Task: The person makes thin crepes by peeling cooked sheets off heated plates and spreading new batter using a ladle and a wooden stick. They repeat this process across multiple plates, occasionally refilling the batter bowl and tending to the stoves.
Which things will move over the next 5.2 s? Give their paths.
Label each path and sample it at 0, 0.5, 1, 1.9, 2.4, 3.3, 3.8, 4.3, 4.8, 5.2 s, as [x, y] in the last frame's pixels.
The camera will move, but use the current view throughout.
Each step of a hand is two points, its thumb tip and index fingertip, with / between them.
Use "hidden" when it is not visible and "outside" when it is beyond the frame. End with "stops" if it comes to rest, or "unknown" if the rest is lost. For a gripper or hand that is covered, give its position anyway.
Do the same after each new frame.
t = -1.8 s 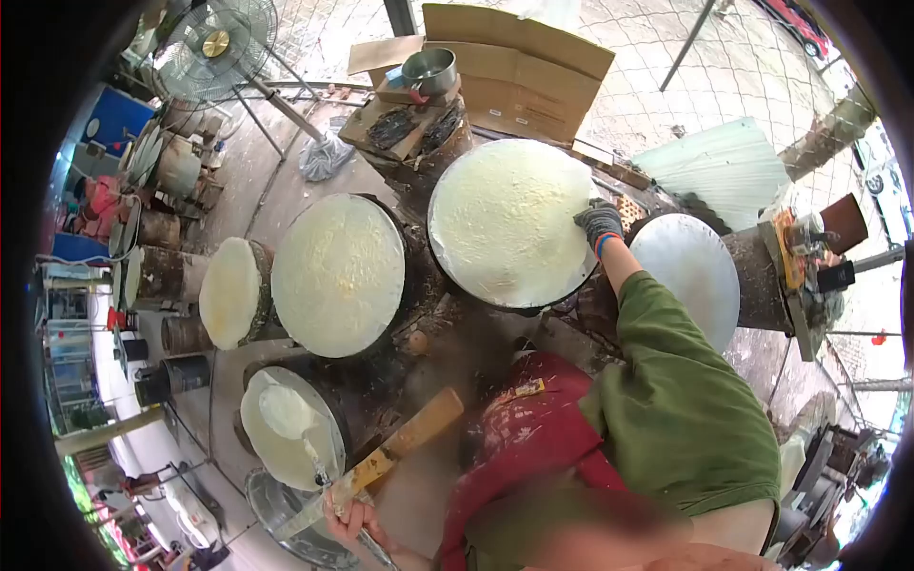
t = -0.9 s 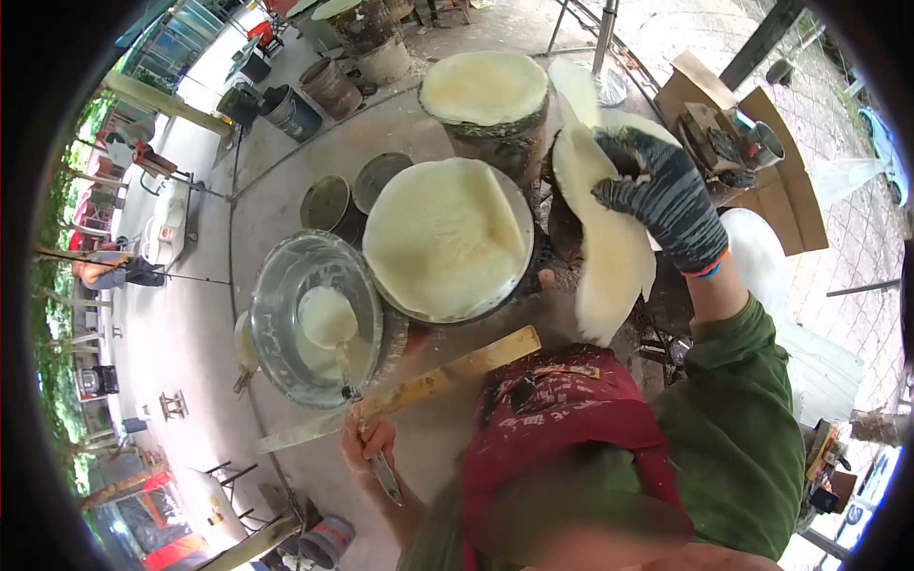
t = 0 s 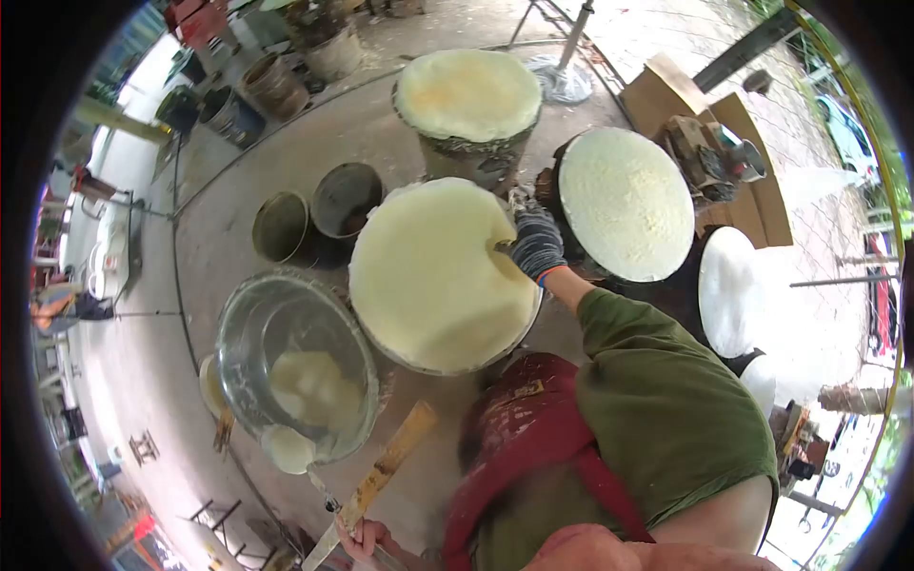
metal ladle: [327, 498] [326, 472] [323, 452] [321, 426] [309, 436] [368, 523] [323, 477] [278, 444] [282, 406] [308, 446]
long flat wooden stick: [374, 482] [369, 461] [372, 445] [360, 424] [348, 429] [407, 507] [334, 486] [337, 423] [317, 441] [360, 469]
thin round crepe: [440, 271] [443, 261] [439, 78] [472, 96] stops
left hand: [332, 517]/[344, 518] [329, 495]/[341, 493] [338, 485]/[356, 490] [323, 457]/[340, 458] [302, 466]/[311, 455] [368, 539]/[378, 540] [326, 481]/[334, 495] [277, 447]/[287, 459] [287, 408]/[288, 415] [302, 457]/[301, 461]
right hand: [499, 235]/[519, 191] [484, 216]/[490, 190] [443, 32]/[434, 26] [515, 179]/[517, 156] [646, 282]/[630, 271] [645, 276]/[635, 263] [472, 405]/[474, 376] [361, 473]/[364, 466] [326, 455]/[329, 461] [386, 517]/[387, 507]

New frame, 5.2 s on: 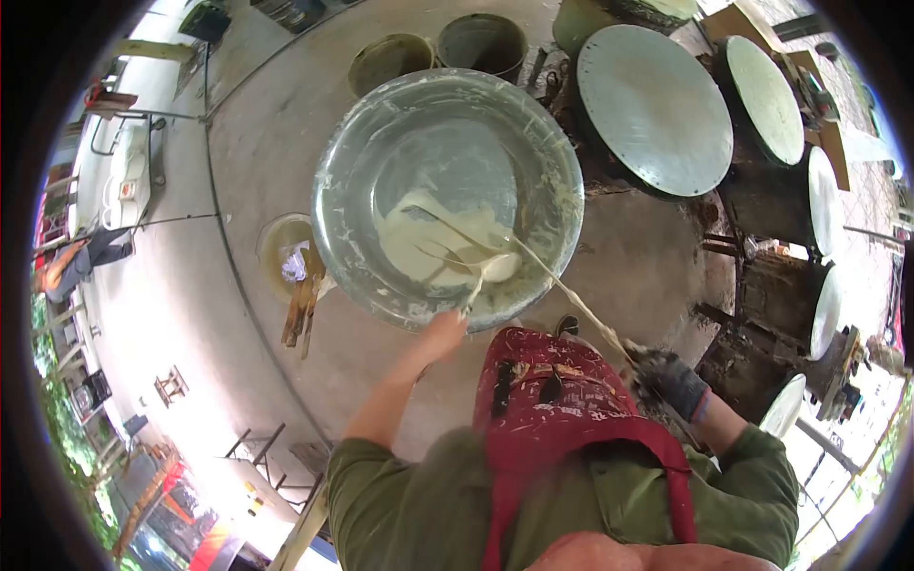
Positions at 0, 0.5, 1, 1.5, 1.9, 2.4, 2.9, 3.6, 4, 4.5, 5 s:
metal ladle: [473, 297] [489, 296] [540, 416] [442, 380] [669, 133] [750, 103] [656, 16] [589, 130] [626, 161] [623, 199] [622, 157]
long flat wooden stick: [583, 307] [579, 342] [623, 415] [711, 304] [724, 214] [753, 123] [712, 117] [694, 99] [681, 94] [693, 61] [688, 93]
left hand: [463, 314]/[456, 323] [494, 303]/[496, 318] [519, 430]/[541, 432] [441, 377]/[462, 360] [662, 153]/[664, 181] [759, 113]/[750, 121] [681, 64]/[669, 61] [613, 165]/[607, 168] [650, 191]/[648, 199] [650, 224]/[648, 234] [651, 183]/[637, 192]
right hand: [629, 366]/[620, 356] [594, 363]/[588, 367] [663, 469]/[661, 446] [682, 424]/[689, 383] [714, 317]/[727, 291] [763, 187]/[760, 177] [722, 159]/[719, 158] [729, 147]/[722, 142] [718, 135]/[713, 125] [733, 94]/[720, 93] [729, 111]/[720, 109]

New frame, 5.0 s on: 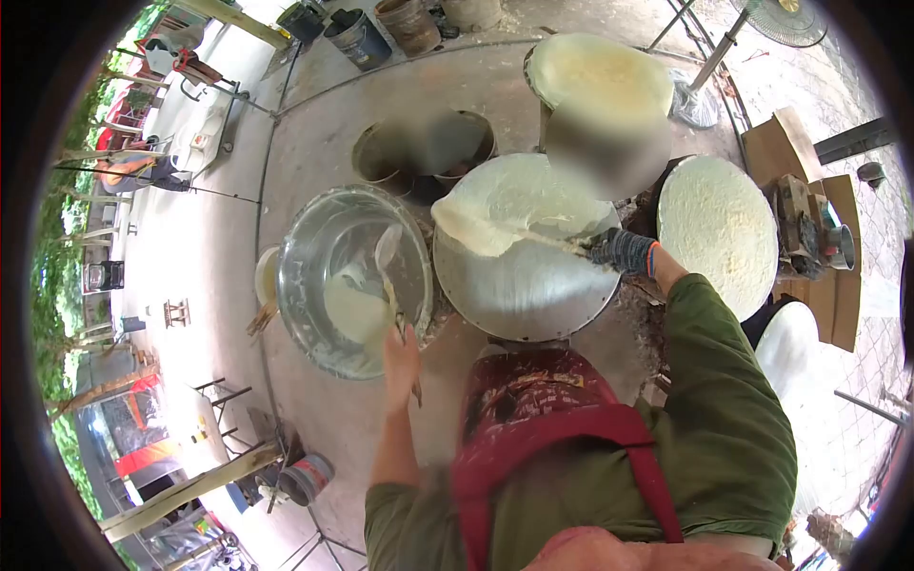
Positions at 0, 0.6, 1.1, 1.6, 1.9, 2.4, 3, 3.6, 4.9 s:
metal ladle: [394, 303] [433, 326] [355, 321] [339, 372] [377, 391] [413, 386] [441, 381] [525, 261] outside
long flat wooden stick: [543, 238] [539, 289] [459, 315] [501, 329] [536, 336] [582, 330] [619, 302] [585, 312] outside
left hand: [410, 328]/[405, 330] [422, 365]/[414, 362] [367, 368]/[372, 363] [354, 400]/[360, 395] [398, 416]/[401, 410] [434, 414]/[434, 418] [461, 408]/[464, 408] [527, 272]/[524, 283] outside
right hand: [598, 260]/[588, 257] [604, 311]/[598, 305] [468, 332]/[469, 330] [509, 371]/[517, 366] [548, 372]/[553, 365] [601, 366]/[606, 361] [602, 348]/[601, 339] [576, 368]/[576, 364] outside

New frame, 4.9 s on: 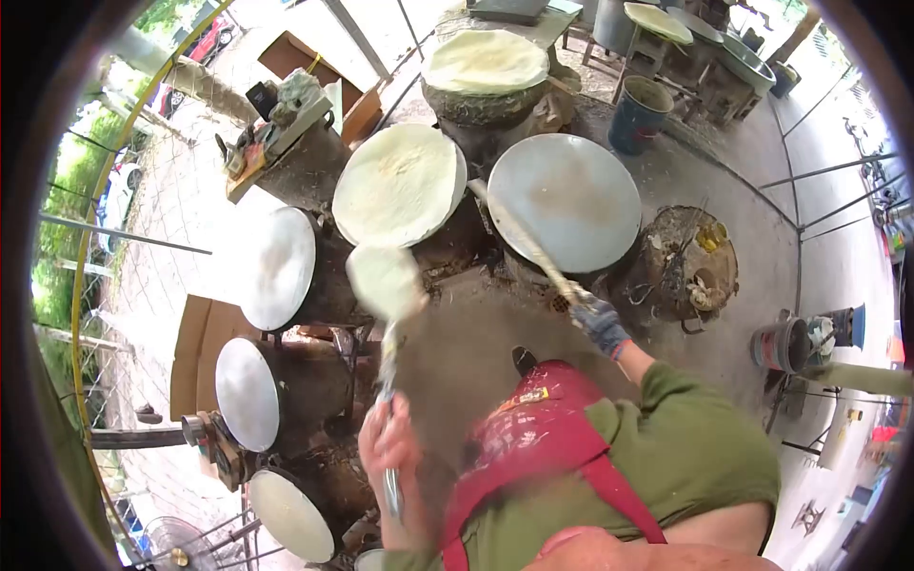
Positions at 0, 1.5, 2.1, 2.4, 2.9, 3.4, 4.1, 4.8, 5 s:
metal ladle: [388, 357] [494, 104] [460, 177] [454, 203] [459, 230] [460, 245] [492, 230] [417, 249] [418, 269]
long flat wooden stick: [536, 248] [615, 209] [581, 187] [590, 187] [570, 190] [588, 176] [573, 216] [525, 243] [572, 252]
left hand: [373, 404]/[384, 413] [505, 134]/[504, 131] [462, 205]/[464, 209] [465, 232]/[466, 237] [478, 256]/[479, 261] [478, 271]/[477, 278] [491, 257]/[482, 258] [423, 285]/[427, 284] [425, 307]/[429, 306]
right hand: [577, 308]/[572, 296] [609, 247]/[615, 247] [592, 229]/[592, 230] [607, 225]/[603, 225] [619, 217]/[614, 213] [622, 197]/[616, 198] [627, 233]/[620, 231] [520, 268]/[523, 273] [565, 270]/[557, 280]

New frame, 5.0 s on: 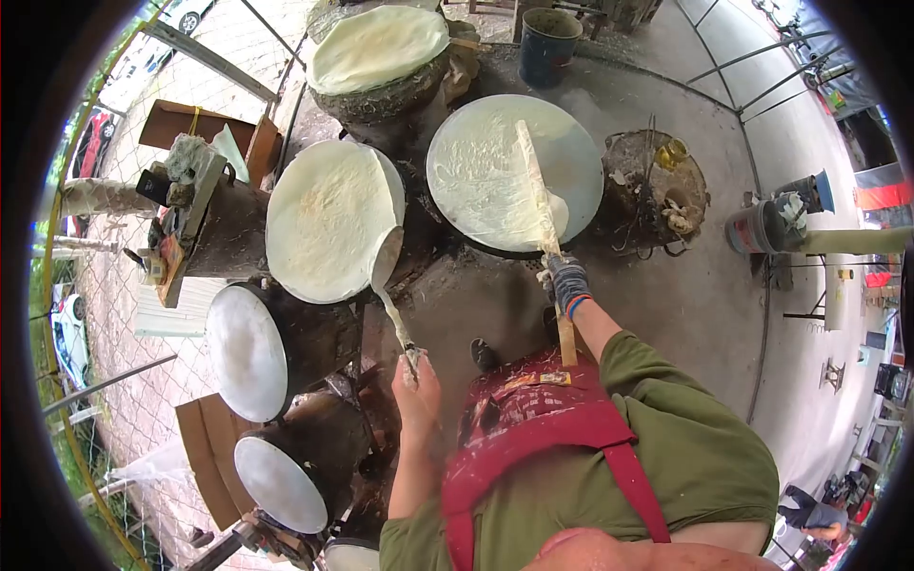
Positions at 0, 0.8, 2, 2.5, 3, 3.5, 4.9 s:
metal ladle: [397, 321] [498, 284] [523, 145] [533, 192] [442, 213] [201, 350] [250, 462]
long flat wooden stick: [547, 228] [580, 175] [587, 184] [577, 212] [551, 216] [242, 310] [217, 323]
left hand: [423, 359]/[426, 355] [528, 309]/[532, 310] [534, 150]/[536, 160] [546, 198]/[554, 202] [431, 251]/[453, 245] [205, 350]/[217, 351] [262, 464]/[265, 463]
right hand: [547, 251]/[542, 264] [613, 219]/[614, 219] [625, 220]/[620, 221] [588, 250]/[587, 258] [605, 247]/[601, 240] [288, 329]/[289, 314] [237, 326]/[241, 323]

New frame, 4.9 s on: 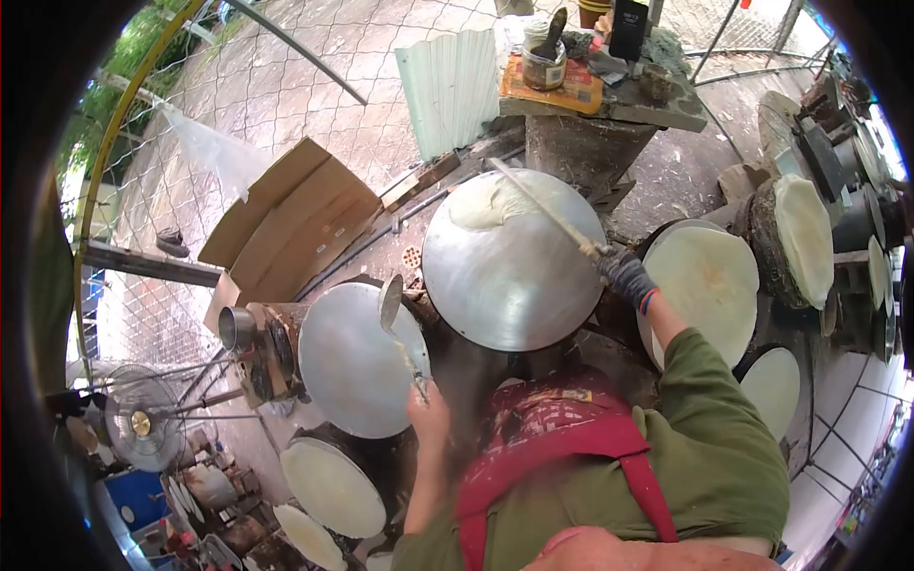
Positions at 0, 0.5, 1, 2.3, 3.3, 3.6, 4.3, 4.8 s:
metal ladle: [408, 360] [415, 376] [413, 321] [375, 423] [445, 457] [451, 444] [426, 456] [429, 434]
long flat wooden stick: [557, 220] [523, 245] [519, 276] [533, 333] [547, 342] [594, 285] [521, 226] [592, 287]
left hand: [428, 383]/[431, 384] [438, 395]/[441, 397] [430, 342]/[426, 346] [393, 453]/[396, 446] [471, 474]/[475, 468] [477, 462]/[480, 459] [454, 475]/[458, 470] [456, 455]/[463, 450]
right hand: [584, 265]/[582, 261] [576, 264]/[572, 264] [587, 264]/[572, 255] [527, 357]/[523, 364] [592, 369]/[598, 364] [601, 316]/[605, 310] [564, 280]/[569, 262] [607, 326]/[604, 332]

